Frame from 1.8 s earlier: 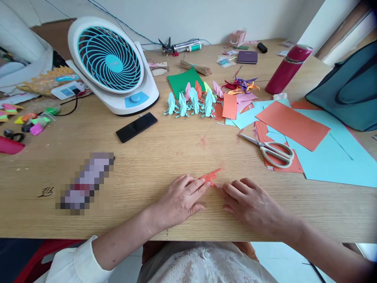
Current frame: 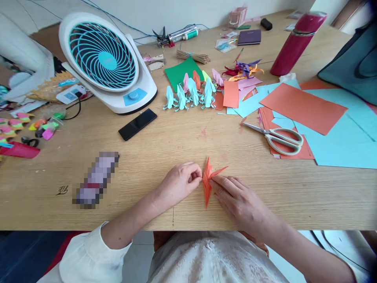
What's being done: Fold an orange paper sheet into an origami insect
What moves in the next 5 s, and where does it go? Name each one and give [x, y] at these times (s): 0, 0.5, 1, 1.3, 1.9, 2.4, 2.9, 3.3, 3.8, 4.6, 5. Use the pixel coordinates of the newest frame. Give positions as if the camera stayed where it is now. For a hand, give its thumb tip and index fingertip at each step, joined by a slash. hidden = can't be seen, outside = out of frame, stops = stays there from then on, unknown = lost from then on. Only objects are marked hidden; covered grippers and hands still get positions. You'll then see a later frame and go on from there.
orange origami insect: [207, 178] [207, 171] [207, 172] [206, 171] [208, 173] [207, 172] [208, 171] [208, 171] [209, 170] [204, 170] [204, 171]
left hand: [197, 178]/[199, 182] [203, 173]/[205, 169] [204, 171]/[203, 170] [204, 171]/[200, 169] [204, 171]/[204, 173] [205, 170]/[203, 171] [204, 171]/[205, 172] [203, 171]/[204, 173] [205, 171]/[205, 173] [195, 181]/[203, 177] [195, 181]/[203, 176]
right hand: [219, 195]/[205, 185] [219, 188]/[206, 181] [221, 186]/[206, 181] [221, 186]/[206, 182] [222, 187]/[209, 182] [223, 188]/[210, 179] [222, 189]/[208, 179] [221, 188]/[210, 180] [220, 187]/[210, 181] [219, 187]/[206, 180] [220, 187]/[205, 179]

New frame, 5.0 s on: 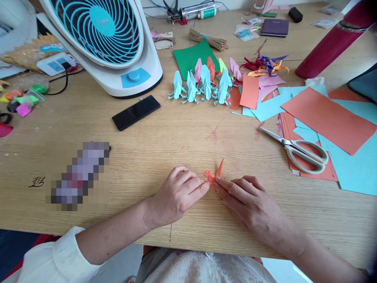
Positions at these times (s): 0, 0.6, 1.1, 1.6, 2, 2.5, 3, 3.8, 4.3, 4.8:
orange origami insect: [212, 179] [213, 182] [215, 179] [220, 185] [234, 180] [233, 156] [217, 155] [215, 157] [218, 158] [219, 156]
left hand: [201, 191]/[210, 186] [187, 193]/[200, 186] [209, 178]/[203, 181] [214, 187]/[213, 189] [225, 177]/[216, 174] [232, 153]/[222, 139] [222, 154]/[212, 154] [222, 158]/[216, 152] [219, 157]/[218, 156] [220, 155]/[218, 159]
right hand: [230, 201]/[212, 189] [226, 199]/[211, 190] [220, 195]/[212, 193] [229, 195]/[219, 197] [242, 181]/[243, 175] [244, 161]/[238, 162] [223, 159]/[218, 159] [220, 161]/[219, 160] [219, 161]/[219, 163] [222, 158]/[221, 166]

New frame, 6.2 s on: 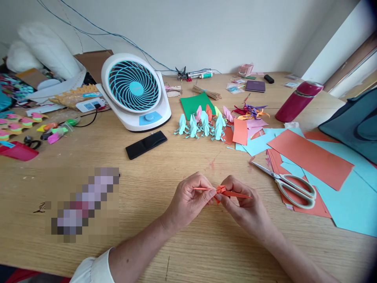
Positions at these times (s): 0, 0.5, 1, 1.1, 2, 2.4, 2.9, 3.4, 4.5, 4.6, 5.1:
left hand: [217, 191]/[213, 198] [212, 184]/[219, 196] [213, 184]/[210, 195] [217, 188]/[213, 194] [221, 195]/[212, 201] [214, 189]/[214, 197] [208, 182]/[211, 195] [221, 194]/[218, 190] [218, 190]/[210, 192] [219, 189]/[211, 190] [220, 192]/[214, 196]
right hand: [217, 195]/[222, 202] [220, 195]/[226, 201] [222, 195]/[227, 199] [223, 194]/[227, 198] [217, 202]/[224, 206] [223, 197]/[228, 202] [223, 195]/[230, 201] [218, 192]/[225, 198] [220, 192]/[221, 197] [219, 192]/[221, 195] [220, 191]/[223, 195]

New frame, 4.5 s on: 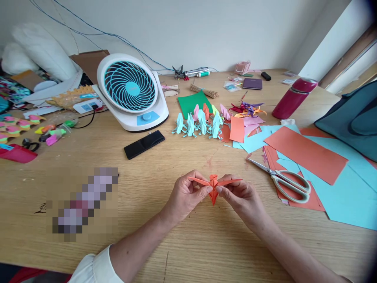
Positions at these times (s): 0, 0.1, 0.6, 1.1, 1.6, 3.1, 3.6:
left hand: [214, 187]/[207, 190] [215, 187]/[207, 188] [216, 189]/[211, 193] [212, 188]/[214, 188] [209, 189]/[211, 191] stops

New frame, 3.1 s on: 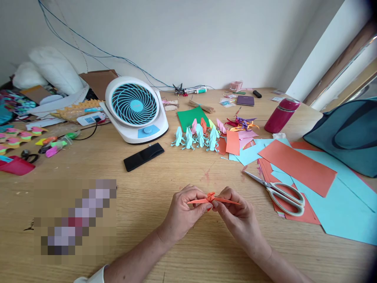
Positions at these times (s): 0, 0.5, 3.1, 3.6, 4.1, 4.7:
orange origami insect: [211, 199] [210, 199] [201, 187] [200, 188] [198, 188] [205, 194]
left hand: [212, 203]/[209, 206] [210, 201]/[210, 205] [203, 189]/[201, 191] [204, 190]/[200, 190] [203, 188]/[200, 188] [209, 197]/[204, 199]

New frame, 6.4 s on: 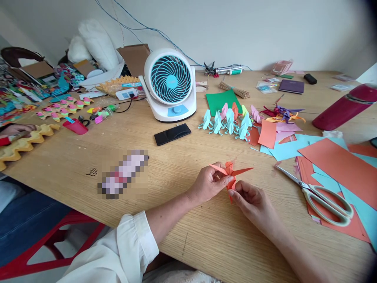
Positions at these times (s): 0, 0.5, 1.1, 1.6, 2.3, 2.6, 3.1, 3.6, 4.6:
orange origami insect: [230, 175] [230, 174] [229, 172] [236, 172] [231, 172] [227, 170] [225, 168] [227, 169] [221, 164]
right hand: [227, 192]/[235, 202] [227, 190]/[238, 200] [226, 191]/[235, 199] [230, 189]/[240, 199] [229, 189]/[237, 199] [229, 190]/[233, 196] [229, 191]/[234, 197] [229, 191]/[236, 199] [235, 186]/[242, 200]

